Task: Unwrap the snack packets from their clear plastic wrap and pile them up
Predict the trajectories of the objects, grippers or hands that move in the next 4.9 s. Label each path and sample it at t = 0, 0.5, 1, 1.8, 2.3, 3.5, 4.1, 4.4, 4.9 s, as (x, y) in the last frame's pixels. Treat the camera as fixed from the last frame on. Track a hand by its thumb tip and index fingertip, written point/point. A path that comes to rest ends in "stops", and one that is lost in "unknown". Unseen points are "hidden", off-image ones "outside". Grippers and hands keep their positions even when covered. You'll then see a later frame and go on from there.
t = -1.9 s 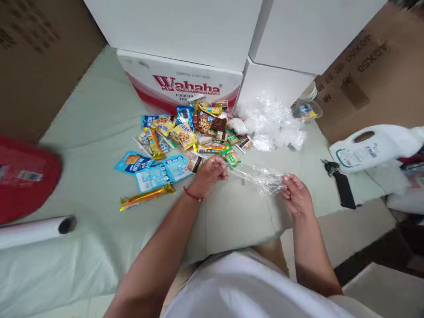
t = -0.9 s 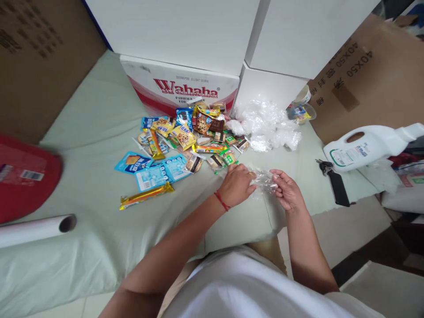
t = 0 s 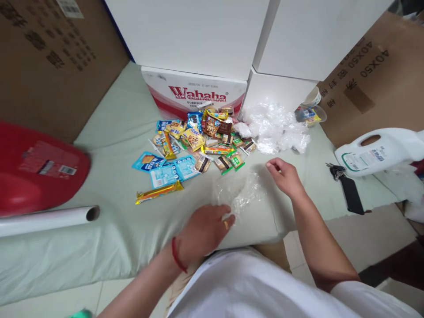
clear plastic wrap sheet: (240, 193) (244, 202) (240, 214) (236, 210) (230, 214) (245, 208) (229, 211) (225, 214) (225, 214)
green-edged snack packets: (235, 161) (235, 161) (235, 161) (235, 161) (235, 161) (235, 161) (235, 161) (234, 159) (220, 160)
left hand: (229, 221)/(232, 221) (251, 257)/(256, 246) (228, 207)/(226, 212) (216, 216)/(216, 218) (210, 191)/(210, 205) (227, 188)/(225, 174) (220, 187)/(221, 176) (220, 190)/(221, 177) (221, 191)/(222, 177)
right hand: (266, 165)/(267, 169) (244, 219)/(244, 211) (251, 207)/(250, 210) (241, 188)/(243, 190) (241, 190)/(242, 195) (266, 192)/(261, 186) (254, 180)/(252, 178) (232, 163)/(239, 160) (215, 166)/(223, 159)

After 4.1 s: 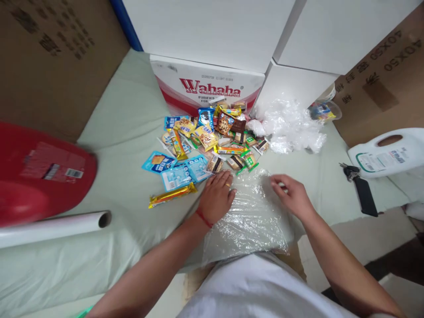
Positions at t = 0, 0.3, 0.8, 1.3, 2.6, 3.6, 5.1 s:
clear plastic wrap sheet: (250, 216) (246, 220) (246, 220) (246, 220) (246, 220) (246, 220) (240, 189)
green-edged snack packets: (249, 161) (247, 159) (233, 159) (215, 170) (242, 203) stops
left hand: (235, 189)/(235, 176) (235, 192)/(235, 178) (236, 193)/(236, 178) (235, 193)/(236, 178) (231, 187)/(231, 176) (231, 186)/(230, 176) (220, 197)/(215, 180)
right hand: (272, 182)/(268, 180) (246, 163)/(253, 159) (229, 166)/(236, 158) (221, 167)/(210, 162) (244, 216)/(238, 193) (245, 210)/(240, 194) (251, 189)/(252, 191)

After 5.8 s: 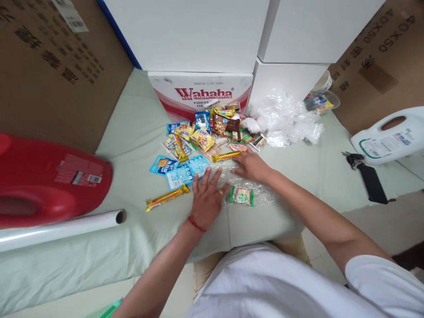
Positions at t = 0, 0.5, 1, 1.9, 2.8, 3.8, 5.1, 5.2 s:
clear plastic wrap sheet: (244, 185) (242, 188) (231, 194) (235, 196) (260, 194) (262, 197) (240, 192) (239, 194)
green-edged snack packets: (241, 195) (241, 195) (237, 195) (240, 197) (259, 195) (260, 198) (241, 194) (240, 196)
left hand: (219, 192)/(230, 186) (216, 190)/(222, 183) (213, 187)/(215, 182) (214, 194)/(213, 195) (246, 209)/(250, 195) (244, 208)/(251, 198) (235, 218)/(247, 211) (228, 216)/(239, 213)

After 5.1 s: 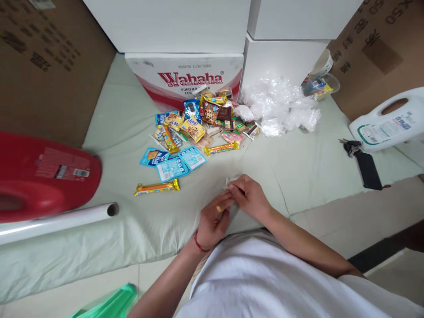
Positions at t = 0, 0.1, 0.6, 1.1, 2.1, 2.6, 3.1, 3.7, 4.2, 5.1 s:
clear plastic wrap sheet: (232, 183) (231, 184) (240, 188) (238, 176) (337, 124) (330, 102) (323, 80) stops
green-edged snack packets: (233, 185) (232, 186) (240, 188) (238, 176) (337, 124) (330, 102) (323, 80) stops
clear plastic wrap sheet: hidden hidden hidden hidden (307, 122) (307, 122) (294, 129) (272, 140) (241, 165) (242, 167)
left hand: (227, 208)/(239, 200) (218, 206)/(229, 203) (240, 209)/(243, 186) (230, 177)/(236, 170) (245, 169)/(243, 178) unknown
right hand: (230, 187)/(227, 192) (228, 195)/(224, 193) (243, 222)/(236, 218) (261, 190)/(253, 183) (333, 123)/(342, 122) unknown

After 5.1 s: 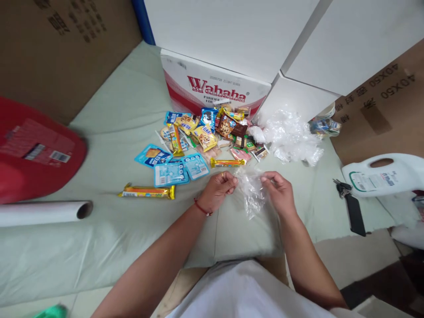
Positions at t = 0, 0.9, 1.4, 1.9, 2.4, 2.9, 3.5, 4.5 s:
clear plastic wrap sheet: (250, 190) (246, 197) (243, 203) (240, 201) (239, 193) (243, 195) (242, 207) (258, 202)
left hand: (240, 179)/(232, 183) (239, 186)/(230, 187) (244, 186)/(236, 178) (243, 179)/(237, 180) (236, 174)/(229, 177) (225, 167)/(218, 169) (235, 176)/(228, 179) (233, 171)/(228, 177)
right hand: (261, 177)/(260, 179) (259, 183)/(262, 172) (248, 179)/(249, 170) (243, 179)/(241, 176) (252, 180)/(252, 180) (270, 238)/(262, 235) (238, 187)/(240, 178) (290, 215)/(296, 203)

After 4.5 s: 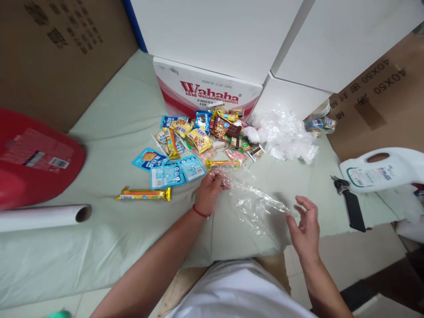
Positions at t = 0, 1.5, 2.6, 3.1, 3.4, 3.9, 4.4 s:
clear plastic wrap sheet: (253, 201) (245, 217) (244, 213) (242, 219) stops
pink snack packet: (235, 155) (235, 155) (235, 155) (234, 155) (237, 156) (241, 161) (246, 163)
left hand: (227, 171)/(223, 178) (225, 195)/(229, 189) (229, 190)/(224, 175) unknown
right hand: (285, 213)/(291, 200) (266, 190)/(266, 194) (214, 289)/(199, 271) (234, 156)/(243, 155) (237, 165)/(244, 158) (240, 166)/(244, 157) (244, 169)/(249, 162)

